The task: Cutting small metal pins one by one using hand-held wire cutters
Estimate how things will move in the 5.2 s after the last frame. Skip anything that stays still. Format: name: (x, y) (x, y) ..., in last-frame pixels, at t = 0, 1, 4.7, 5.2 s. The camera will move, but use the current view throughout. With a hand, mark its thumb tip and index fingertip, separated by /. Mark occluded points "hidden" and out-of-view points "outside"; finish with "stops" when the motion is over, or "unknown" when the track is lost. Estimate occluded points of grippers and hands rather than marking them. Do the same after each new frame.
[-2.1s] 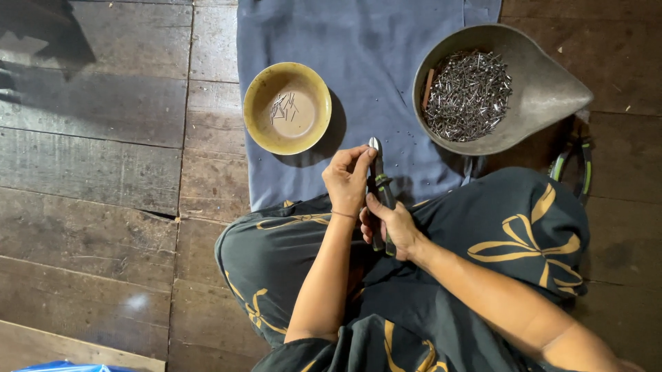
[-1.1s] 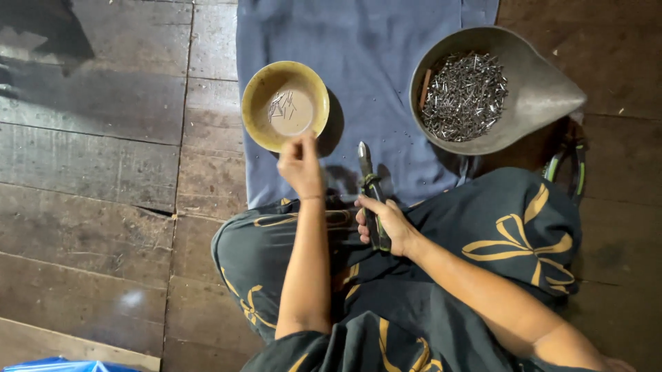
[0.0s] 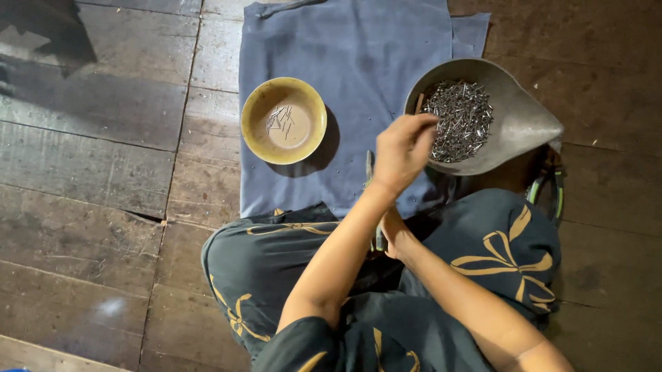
black and green wire cutters: (371, 186) (365, 197) (411, 186) (404, 190)
small metal pin: (435, 120) (337, 163) hidden (390, 144)
left hand: (433, 129)/(438, 120) (336, 167)/(326, 145) (16, 209)/(10, 203) (388, 149)/(384, 136)
right hand: (381, 182)/(366, 206) (370, 192)/(365, 192) (414, 181)/(399, 179) (401, 193)/(385, 190)

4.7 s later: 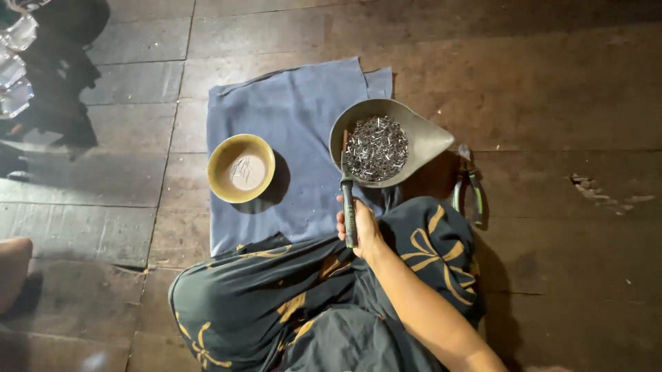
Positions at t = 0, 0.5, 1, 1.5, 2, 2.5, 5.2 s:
black and green wire cutters: (349, 203) (339, 206) (333, 206) (335, 217) (335, 233) (333, 225) (351, 218)
small metal pin: hidden (321, 169) (318, 169) (327, 179) (329, 201) hidden hidden
left hand: (18, 263)/(13, 258) (318, 173)/(315, 164) (316, 169)/(316, 170) (329, 180)/(325, 181) (327, 201)/(327, 204) (263, 160)/(242, 154) unknown
right hand: (348, 198)/(338, 198) (336, 208)/(325, 208) (341, 197)/(319, 215) (318, 228)/(318, 237) (319, 252)/(321, 257) (318, 230)/(321, 236) (337, 215)/(337, 221)

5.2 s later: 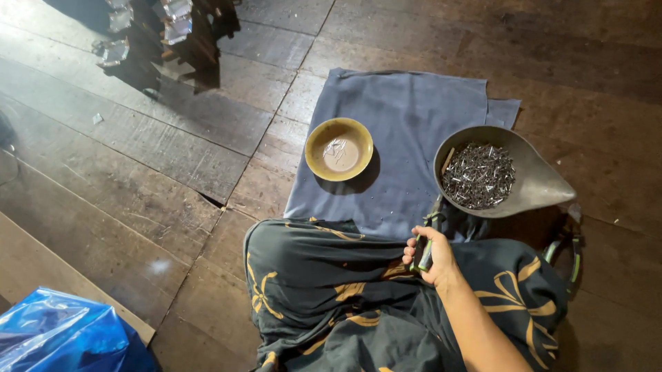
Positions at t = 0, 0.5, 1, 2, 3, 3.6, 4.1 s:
black and green wire cutters: (427, 236) (427, 229) (423, 220) (403, 225) (403, 219) (404, 221) (402, 229)
small metal pin: hidden hidden hidden (383, 189) (395, 180) (398, 181) (404, 191)
right hand: (415, 227)/(412, 233) (415, 226)/(414, 233) (434, 212)/(409, 217) (411, 218)/(401, 213) (416, 213)/(387, 219) (417, 212)/(384, 220) (392, 224)/(380, 238)

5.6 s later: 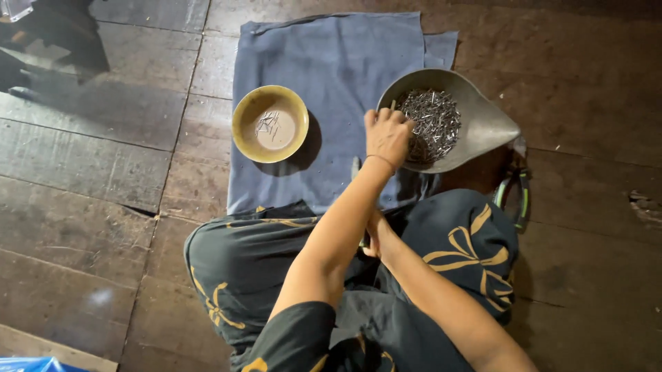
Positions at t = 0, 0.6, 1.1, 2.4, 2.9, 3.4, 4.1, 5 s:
black and green wire cutters: (361, 196) (368, 186) (369, 186) (350, 198) (351, 205) (356, 212) (351, 208) (362, 194)
small metal pin: hidden (428, 109) (314, 154) (330, 160) (345, 166) (353, 173) hidden hidden
left hand: (411, 134)/(411, 128) (420, 127)/(430, 110) (311, 156)/(285, 141) (332, 167)/(326, 156) (346, 167)/(343, 166) (349, 174)/(349, 175) (390, 123)/(392, 124) (417, 126)/(423, 114)
right hand: (342, 209)/(339, 216) (348, 197)/(347, 206) (376, 175)/(354, 191) (357, 185)/(334, 211) (335, 219)/(335, 226) (339, 230)/(341, 233) (334, 211)/(336, 215) (363, 187)/(350, 202)

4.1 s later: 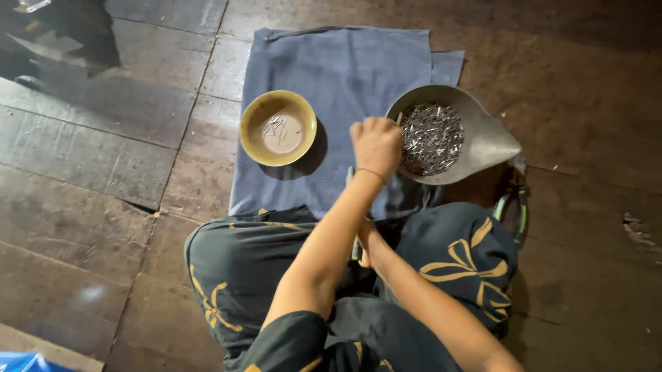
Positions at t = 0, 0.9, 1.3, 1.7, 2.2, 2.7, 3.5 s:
black and green wire cutters: (354, 215) (366, 202) (367, 196) (358, 202) (356, 200) (358, 210) (361, 209)
small metal pin: hidden (432, 127) (329, 153) (339, 157) (344, 161) (358, 169) (304, 144)
left hand: (396, 135)/(398, 136) (424, 138)/(431, 127) (327, 158)/(322, 148) (341, 160)/(335, 152) (344, 164)/(341, 158) (358, 169)/(356, 172) (307, 142)/(301, 150)
right hand: (338, 217)/(338, 222) (367, 195)/(353, 209) (371, 200)/(366, 184) (360, 207)/(355, 198) (368, 188)/(336, 207) (344, 215)/(340, 224) (346, 218)/(349, 223)

